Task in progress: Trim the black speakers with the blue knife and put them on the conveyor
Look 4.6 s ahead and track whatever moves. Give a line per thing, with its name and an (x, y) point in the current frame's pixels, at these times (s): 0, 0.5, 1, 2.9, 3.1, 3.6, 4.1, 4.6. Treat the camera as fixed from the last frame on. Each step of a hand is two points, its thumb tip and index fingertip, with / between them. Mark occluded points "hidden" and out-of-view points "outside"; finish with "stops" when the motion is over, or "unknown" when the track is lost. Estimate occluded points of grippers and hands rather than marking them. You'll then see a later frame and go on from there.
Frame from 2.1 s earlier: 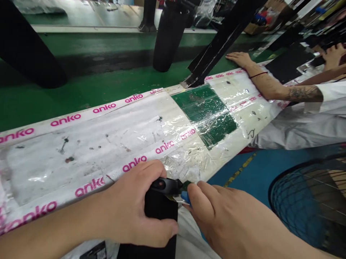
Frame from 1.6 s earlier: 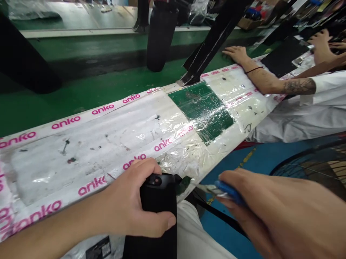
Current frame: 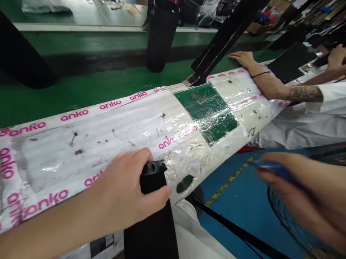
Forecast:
blue utility knife: hidden (205, 194) (204, 192) hidden hidden (184, 182) (188, 188) (183, 187)
black speaker with strap: (153, 216) (169, 210) (178, 208) (166, 205) (165, 204) (163, 209) (159, 209) (159, 207)
left hand: (174, 193)/(157, 184) (179, 228)/(174, 173) (196, 229)/(168, 177) (183, 215)/(162, 185) (176, 210)/(161, 186) (176, 206)/(162, 185) (170, 216)/(158, 182) (169, 216)/(158, 182)

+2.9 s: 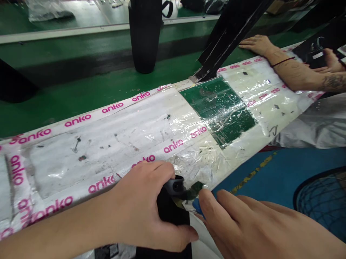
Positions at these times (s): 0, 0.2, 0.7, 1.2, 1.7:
blue utility knife: hidden hidden (191, 192) (196, 201) (190, 198)
black speaker with strap: (170, 222) (170, 221) (167, 227) (162, 227) (162, 225)
left hand: (191, 233)/(165, 199) (182, 227)/(164, 201) (182, 223)/(165, 199) (175, 235)/(161, 194) (174, 235)/(161, 194)

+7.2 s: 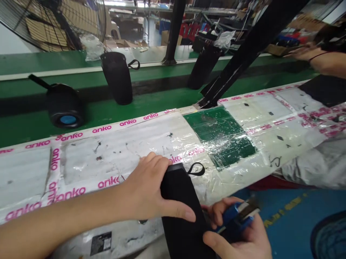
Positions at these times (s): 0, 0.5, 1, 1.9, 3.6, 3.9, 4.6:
blue utility knife: (237, 217) (229, 212) (217, 213) (198, 215) hidden hidden (189, 215)
black speaker with strap: (183, 212) (185, 214) (152, 228) (174, 229) (70, 108) stops
black speaker with strap: (117, 78) (117, 78) (117, 78) (117, 78) (95, 84) (109, 94) (152, 210)
left hand: (195, 219)/(168, 177) (186, 211)/(176, 177) (173, 232)/(162, 183) (164, 253)/(174, 187) (90, 72)/(81, 63) (107, 86)/(89, 62) (164, 234)/(173, 189)
right hand: (205, 221)/(221, 204) (212, 211)/(214, 202) unknown

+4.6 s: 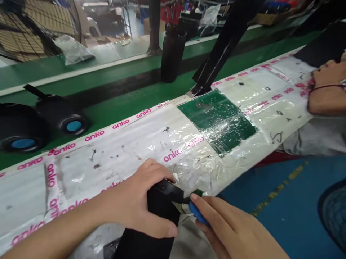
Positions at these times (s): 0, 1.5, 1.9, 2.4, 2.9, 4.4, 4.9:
blue utility knife: (197, 211) hidden (194, 204) (191, 202) (190, 196) (202, 202) (216, 223)
black speaker with strap: (151, 223) (166, 231) (167, 230) (168, 226) (166, 236) (174, 229) (177, 231)
left hand: (174, 237)/(176, 187) (181, 215)/(169, 201) (183, 213)/(171, 200) (182, 212)/(169, 202) (182, 218)/(173, 201) (191, 232)/(172, 204) (188, 244)/(179, 218)

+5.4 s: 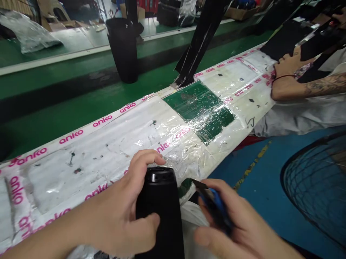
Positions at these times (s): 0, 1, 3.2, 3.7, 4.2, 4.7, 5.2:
blue utility knife: (214, 205) (194, 204) hidden hidden (197, 183) (191, 189) (193, 190)
black speaker with strap: (159, 214) (153, 226) hidden hidden outside stops
black speaker with strap: (123, 50) (123, 50) hidden hidden (146, 188) (138, 197) (149, 201)
left hand: (154, 214)/(163, 168) (162, 218)/(152, 193) unknown
right hand: (183, 227)/(183, 194) (175, 218)/(179, 189) unknown

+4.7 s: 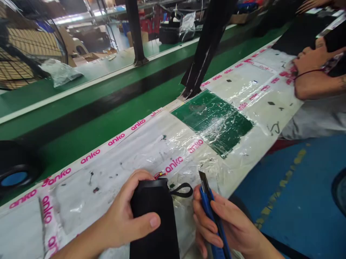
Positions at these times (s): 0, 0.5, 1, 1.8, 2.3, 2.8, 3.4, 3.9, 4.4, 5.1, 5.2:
blue utility knife: (212, 216) (214, 217) (202, 235) (195, 225) (194, 226) (194, 225) (193, 226) (189, 222) (194, 210) (197, 223) (198, 224)
black speaker with strap: (154, 222) (165, 228) (157, 254) (157, 245) (157, 243) (156, 241) (156, 241) (157, 238) (164, 254) (165, 249) (171, 247)
left hand: (160, 218)/(154, 181) (168, 226)/(163, 181) outside/(152, 218) outside/(153, 214) outside/(152, 215) outside/(151, 216) outside/(151, 217) outside/(150, 220) (180, 250)/(157, 220) outside/(162, 205) outside/(162, 205)
right hand: (214, 202)/(197, 200) (214, 197)/(197, 201) (215, 237)/(188, 218) (221, 233)/(186, 212) (217, 231)/(186, 209) (218, 235)/(186, 210) (219, 237)/(184, 208) (213, 225)/(186, 213) (221, 232)/(197, 223) (200, 224)/(191, 218) (198, 229)/(191, 218)

